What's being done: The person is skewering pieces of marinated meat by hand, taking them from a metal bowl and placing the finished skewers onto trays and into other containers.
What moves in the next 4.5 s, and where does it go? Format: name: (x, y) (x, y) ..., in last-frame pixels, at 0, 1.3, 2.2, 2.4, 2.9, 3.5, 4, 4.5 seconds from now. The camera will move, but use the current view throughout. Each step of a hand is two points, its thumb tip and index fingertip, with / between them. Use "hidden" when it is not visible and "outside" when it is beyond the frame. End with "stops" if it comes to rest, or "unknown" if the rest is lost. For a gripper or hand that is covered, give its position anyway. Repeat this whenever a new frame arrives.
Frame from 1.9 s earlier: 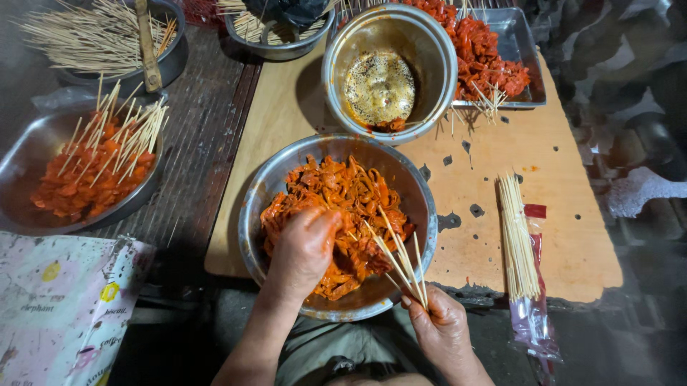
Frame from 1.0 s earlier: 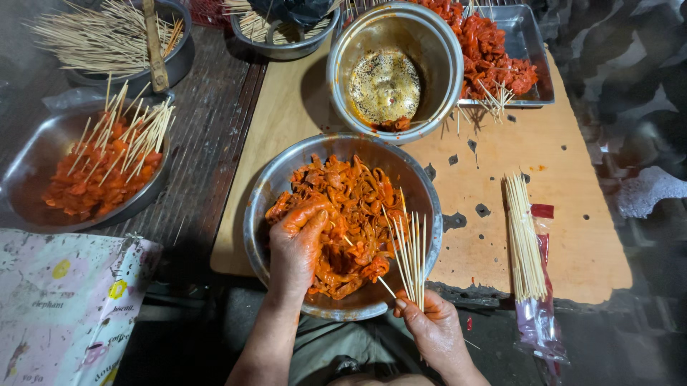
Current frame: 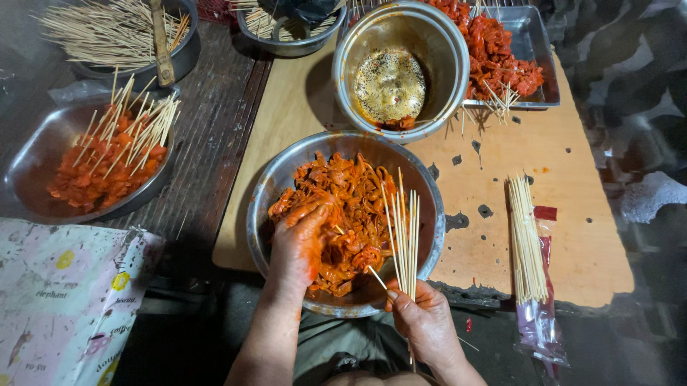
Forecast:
handful of bare bamboo skewers: (405, 249) (403, 258) (399, 252) (398, 249) (416, 250) (407, 255) (420, 248) (419, 253)
skewer threaded with marinated meat: (362, 257) (370, 267) (368, 261) (365, 261) (370, 251) (368, 258) (383, 258) (373, 255)
left hand: (319, 210)/(326, 200) (324, 206)/(327, 194) (323, 222)/(335, 201) (326, 224)/(337, 204) (370, 239)/(376, 233) (368, 230)/(362, 217) (394, 265)/(392, 244) (375, 257)/(378, 232)
right hand: (397, 296)/(389, 290) (402, 310)/(398, 302) (402, 304)/(394, 293) (395, 300)/(389, 294) (402, 294)/(397, 295) (391, 305)/(388, 300) (402, 297)/(398, 292) (407, 302)/(396, 296)

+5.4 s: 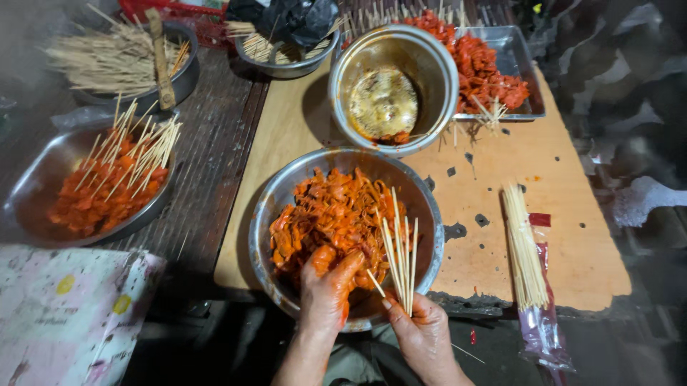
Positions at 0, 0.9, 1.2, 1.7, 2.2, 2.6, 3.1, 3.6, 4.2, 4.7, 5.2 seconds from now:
handful of bare bamboo skewers: (403, 266) (454, 116) (450, 113) (493, 244) (421, 303) (449, 284) (492, 258) (470, 229) (460, 228) stops
skewer threaded with marinated meat: (355, 255) (414, 125) (406, 126) (400, 127) stops
left hand: (357, 255)/(353, 241) (325, 262)/(312, 238) (322, 255)/(318, 206) (361, 252)/(370, 203) (327, 275)/(334, 270) (335, 214)/(345, 198) (346, 256)/(347, 258) (342, 256)/(333, 237) (332, 265)/(331, 252) (328, 259)/(329, 254) (329, 251)/(330, 248)
right hand: (389, 307)/(386, 299) (439, 141)/(435, 136) (439, 138)/(431, 136) (478, 263)/(464, 256) (425, 358)/(413, 355) (452, 337)/(440, 327) (482, 301)/(475, 304) (481, 270)/(484, 254) (443, 244)/(446, 233) (343, 285)/(339, 279) (277, 306)/(273, 298)

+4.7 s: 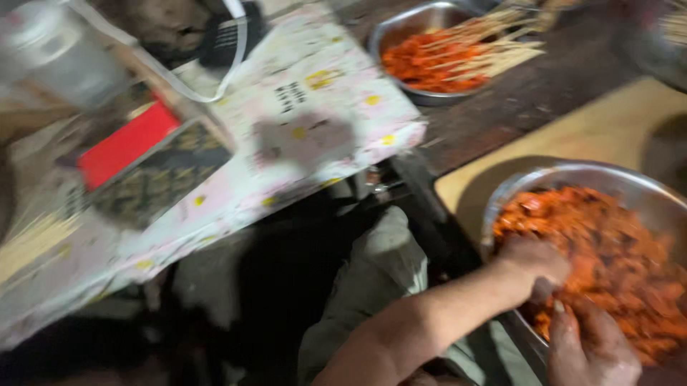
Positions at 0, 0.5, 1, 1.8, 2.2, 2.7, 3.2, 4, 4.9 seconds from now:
round metal bowl of marinated meat: (601, 273) (601, 273) (601, 273) (601, 273) (601, 273) (601, 273) (601, 273) (601, 273) (632, 309)
left hand: (551, 281)/(551, 278) (551, 276)/(550, 275) (542, 275)/(542, 274) (545, 259)/(547, 256) (549, 272)/(549, 267) (546, 290)/(550, 285) (555, 300)/(566, 293) (618, 313)/(634, 311) (574, 285)/(588, 280)
right hand: (567, 317)/(565, 310) (515, 267)/(514, 258) (623, 335)/(617, 331) (523, 311)/(518, 300) (573, 364)/(572, 348) outside outside outside outside

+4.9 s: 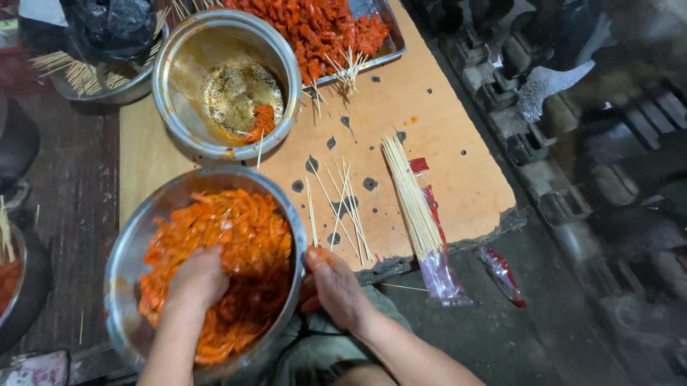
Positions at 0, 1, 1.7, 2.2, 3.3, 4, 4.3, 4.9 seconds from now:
round metal bowl of marinated meat: (206, 274) (179, 268) (149, 244) stops
left hand: (212, 274)/(218, 252) (215, 248)/(219, 245) (181, 295)/(176, 268) (191, 293)/(197, 271) (211, 319)/(206, 285) (211, 274)/(216, 260) (212, 266)/(216, 253) (208, 258)/(211, 249)
right hand: (310, 254)/(295, 253) (228, 260)/(236, 230) (189, 309)/(190, 284) (203, 353)/(205, 336) outside/(233, 364) (172, 291)/(171, 286) (168, 296)/(161, 284) (184, 242)/(183, 228)

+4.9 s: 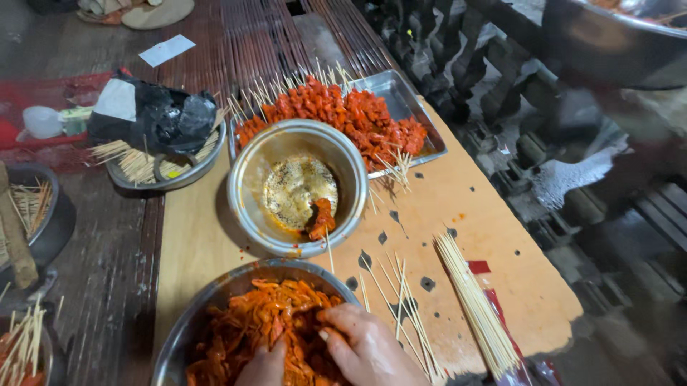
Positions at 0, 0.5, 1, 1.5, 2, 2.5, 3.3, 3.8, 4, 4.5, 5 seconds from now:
left hand: (289, 340)/(289, 329) (279, 328)/(281, 320) (282, 326)/(284, 320) (284, 343)/(282, 328) (281, 346)/(283, 347) (283, 350)/(284, 334) (258, 333)/(256, 306) (210, 243)/(201, 236) (245, 280)/(243, 282) (206, 299)/(201, 291) (238, 370)/(233, 365)
right hand: (325, 336)/(320, 320) (296, 340)/(291, 332) (275, 323)/(269, 323) (260, 340)/(259, 333) (279, 342)/(276, 332) (308, 338)/(308, 328) (291, 300)/(296, 287) (296, 280)/(296, 278) (277, 224)/(280, 221) (268, 296)/(268, 283) (239, 293)/(248, 272)

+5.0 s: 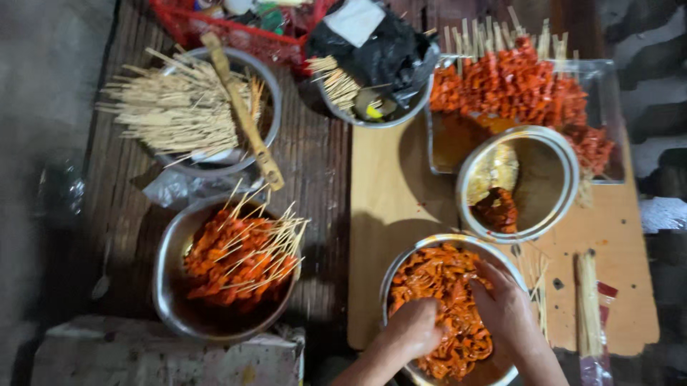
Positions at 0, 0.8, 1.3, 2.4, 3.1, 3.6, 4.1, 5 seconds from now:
deep metal pot with oily residue: (517, 184) (517, 184) (517, 184) (517, 184) (455, 168) (433, 157) (456, 170) (524, 179)
left hand: (447, 330)/(433, 318) (444, 319)/(435, 313) (468, 334)/(455, 331) (436, 235)/(419, 226) (383, 179)/(379, 174) (366, 183)/(360, 176) (389, 191)/(379, 189) (454, 196)/(450, 193)
right hand: (472, 280)/(478, 261) (465, 263)/(463, 250) (482, 308)/(479, 290) (578, 270)/(573, 260) (547, 230)/(541, 224) (538, 208)/(530, 199) (552, 250)/(544, 243) (596, 256)/(586, 250)

